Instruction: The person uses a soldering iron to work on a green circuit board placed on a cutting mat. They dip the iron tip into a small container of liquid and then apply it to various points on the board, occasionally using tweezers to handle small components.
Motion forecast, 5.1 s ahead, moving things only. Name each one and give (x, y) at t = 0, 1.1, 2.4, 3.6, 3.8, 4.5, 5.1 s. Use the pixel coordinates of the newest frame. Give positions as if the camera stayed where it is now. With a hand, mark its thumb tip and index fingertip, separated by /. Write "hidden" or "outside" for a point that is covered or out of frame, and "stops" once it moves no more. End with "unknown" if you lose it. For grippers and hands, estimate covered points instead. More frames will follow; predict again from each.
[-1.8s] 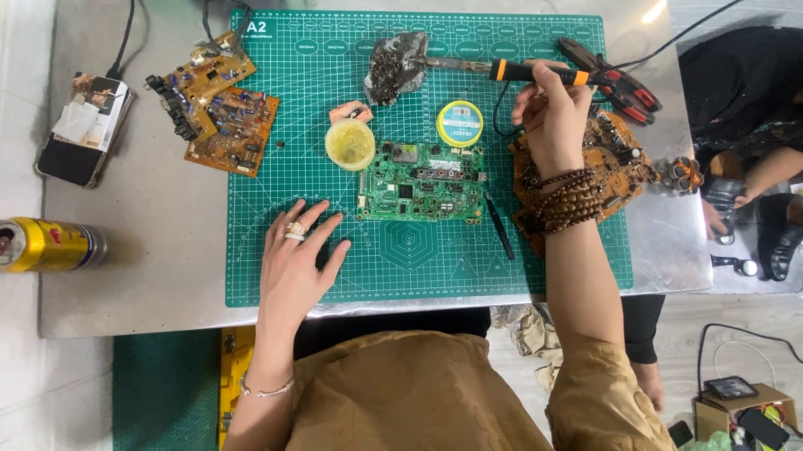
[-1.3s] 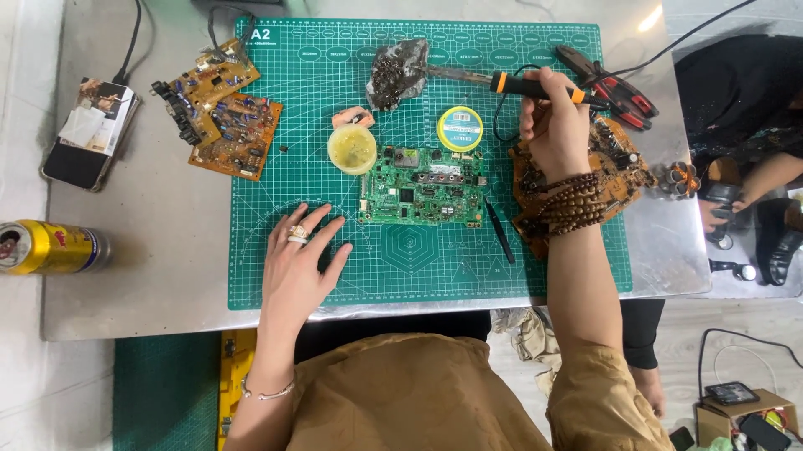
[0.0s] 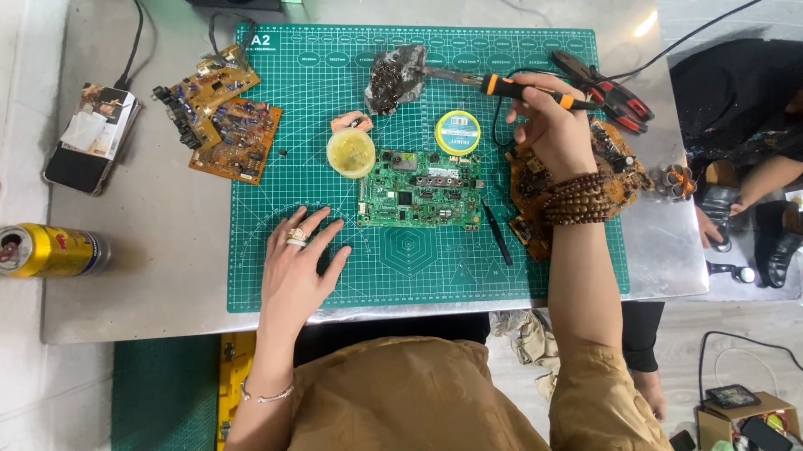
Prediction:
black and orange soldering iron: (491, 84) (514, 79) (502, 76) (502, 149) (493, 158) (466, 179) (467, 203)
green circuit board: (420, 189) (420, 189) (420, 189) (419, 193) (415, 198) (411, 207) (415, 209)
left hand: (346, 249)/(341, 224) (346, 249)/(341, 225) (347, 248)/(342, 223) (378, 227)/(363, 220) (380, 233)/(361, 233) (383, 264)/(359, 215) (384, 267)/(363, 224)
right hand: (523, 91)/(514, 82) (554, 79)/(538, 75) (539, 72)/(531, 78) (540, 106)/(524, 129) (529, 112)/(519, 135) (505, 138)/(497, 152) (501, 160)/(496, 173)

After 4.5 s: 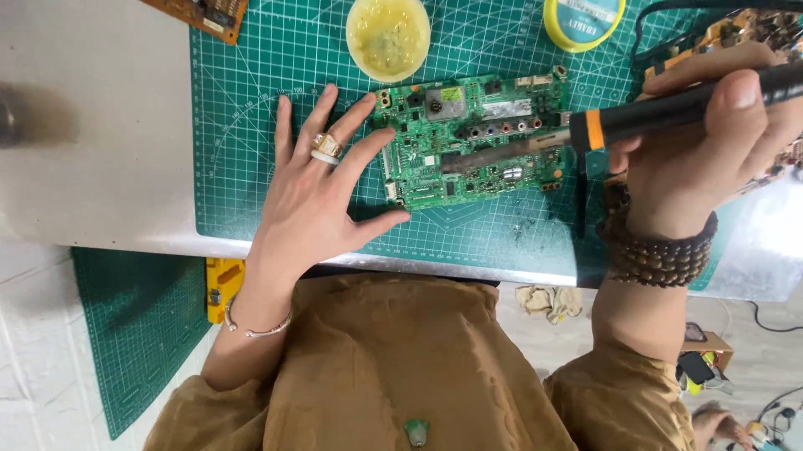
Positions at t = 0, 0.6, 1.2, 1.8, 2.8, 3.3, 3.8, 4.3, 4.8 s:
black and orange soldering iron: (591, 130) (565, 161) (542, 136) (528, 128) (533, 126) (525, 124) (525, 129) (514, 142) (506, 148)
left hand: (413, 212)/(392, 137) (413, 215)/(394, 148) (413, 208)/(394, 137) (417, 206)/(395, 131) (415, 205)/(385, 113) stops
right hand: (731, 86)/(661, 90) (673, 114)/(630, 119) (637, 105)/(602, 104) (621, 105)/(590, 99) (628, 101)/(593, 94) (615, 97)/(584, 97) (610, 98)/(582, 98) (593, 116)/(569, 106) (584, 126)/(562, 112)

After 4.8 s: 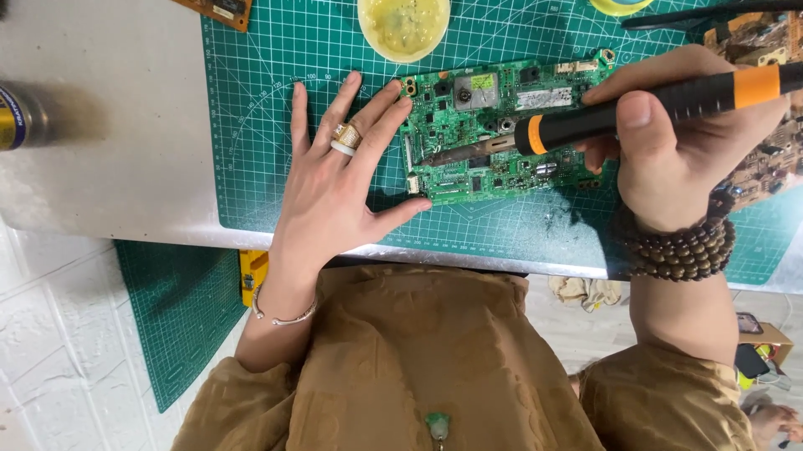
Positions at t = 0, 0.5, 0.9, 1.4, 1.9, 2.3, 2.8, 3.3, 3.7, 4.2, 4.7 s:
black and orange soldering iron: (534, 135) (533, 138) (550, 128) (595, 106) (559, 219) (521, 235) (505, 237) (490, 238) (486, 244) (486, 249) (546, 234)
left hand: (437, 197)/(407, 103) (437, 199)/(409, 108) (432, 207)/(397, 138) (426, 215)/(393, 115) (420, 216)/(388, 116) (425, 211)/(398, 132) (425, 209)/(400, 141) (429, 207)/(403, 120) (432, 207)/(404, 119) (430, 212)/(404, 120) (416, 209)/(395, 118)
right hand: (625, 110)/(600, 93) (623, 111)/(601, 94) (644, 93)/(619, 89) (698, 59)/(702, 56) (608, 249)/(634, 234) (546, 272)/(542, 232) (537, 273)/(525, 236) (508, 277)/(511, 243) (499, 283)/(497, 248) (500, 287)/(496, 254) (571, 284)/(568, 234)

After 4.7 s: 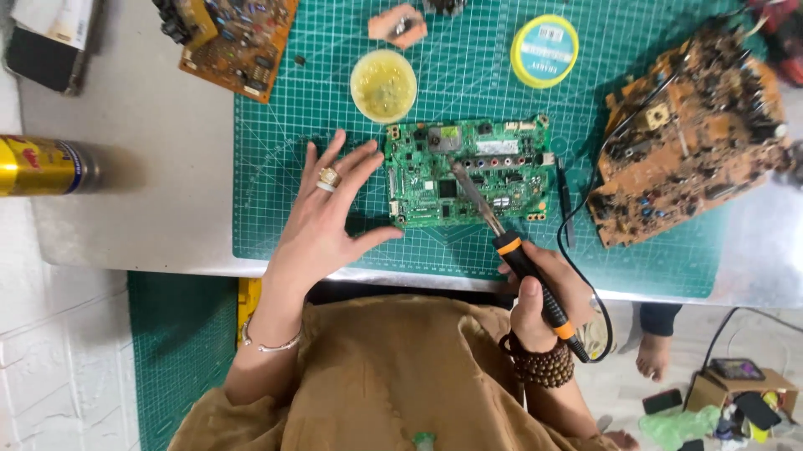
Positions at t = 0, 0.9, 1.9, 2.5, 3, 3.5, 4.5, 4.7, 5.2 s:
black and orange soldering iron: (508, 246) (549, 245) (633, 248) (574, 234) (560, 236) (560, 237) (520, 250) (504, 252) (482, 244)
black tweezers: (565, 203) (565, 203) (528, 249) (358, 223) (328, 92) (345, 80) (373, 175) stops
left hand: (402, 233)/(382, 158) (430, 261)/(432, 255) (494, 261)/(515, 252) (360, 236)/(375, 221) (340, 91)/(337, 85) (356, 78)/(355, 68) (362, 174)/(370, 169) stops
right hand: (530, 283)/(527, 247) (584, 280)/(565, 241) (685, 294)/(656, 247) (621, 264)/(593, 233) (601, 267)/(575, 235) (600, 266)/(575, 237) (559, 279)/(540, 249) (539, 279)/(525, 253) (506, 271)/(497, 245)

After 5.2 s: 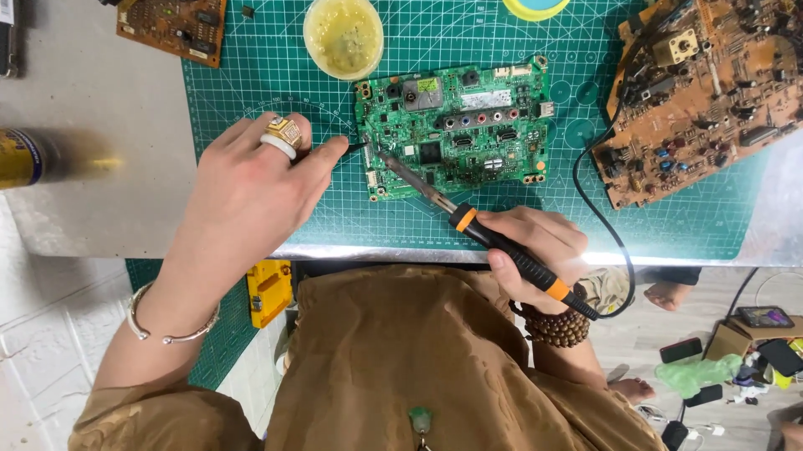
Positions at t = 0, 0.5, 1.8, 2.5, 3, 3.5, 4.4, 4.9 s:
black and orange soldering iron: (465, 219) (465, 218) (453, 221) (448, 221) (449, 229) (448, 227) (442, 222) (432, 231)
black tweezers: (344, 152) (344, 152) (350, 149) (321, 158) (329, 161) (338, 169) (329, 158) (342, 173)
left hand: (320, 151)/(337, 143) (315, 150)/(337, 145) (307, 139)/(340, 134) (321, 166)/(326, 159) (330, 174)/(332, 164) (343, 179)/(344, 165) (319, 185)/(331, 157) (339, 195)/(349, 170)
right hand: (491, 250)/(483, 219) (489, 249)/(484, 219) (474, 257)/(470, 225) (472, 256)/(461, 228) (471, 260)/(459, 231) (472, 258)/(461, 231) (461, 257)/(455, 229) (449, 270)/(444, 237)

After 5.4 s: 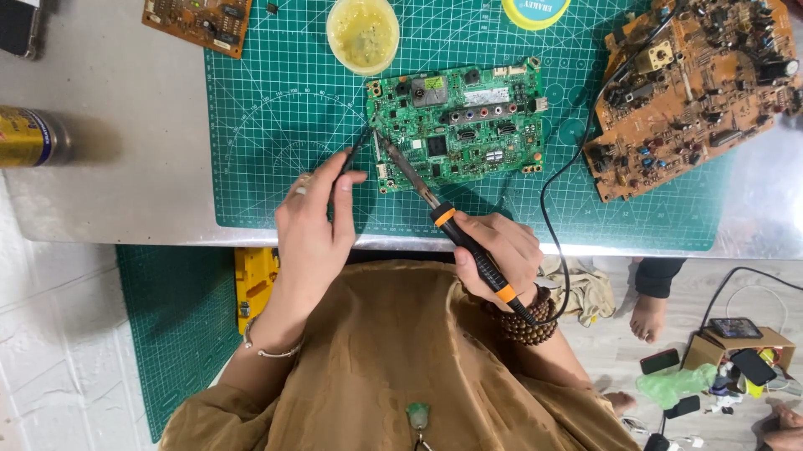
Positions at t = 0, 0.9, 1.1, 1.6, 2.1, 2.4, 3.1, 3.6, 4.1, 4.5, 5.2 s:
black and orange soldering iron: (444, 215) (443, 217) (443, 217) (444, 217) (446, 216) (446, 216) (444, 216) (441, 219) (423, 228) (413, 232) (413, 231)
black tweezers: (351, 155) (353, 172) (355, 172) (362, 169) (362, 168) (362, 168) (362, 168) (361, 170) (350, 174) (352, 169) (358, 171)
left hand: (345, 179)/(352, 159) (345, 198)/(354, 172) (347, 195)/(356, 170) (354, 192)/(361, 171) (355, 191)/(362, 170) (353, 191)/(361, 168) (352, 189)/(360, 169) (352, 191)/(360, 172) (338, 203)/(345, 178) (345, 209)/(353, 172) (358, 210)/(358, 177)
right hand: (463, 247)/(454, 220) (461, 248)/(453, 222) (461, 249)/(453, 221) (461, 251)/(452, 221) (466, 247)/(453, 219) (464, 247)/(452, 221) (464, 247)/(452, 222) (457, 252)/(448, 225) (427, 268)/(425, 238) (418, 273)/(416, 241) (422, 266)/(416, 237)

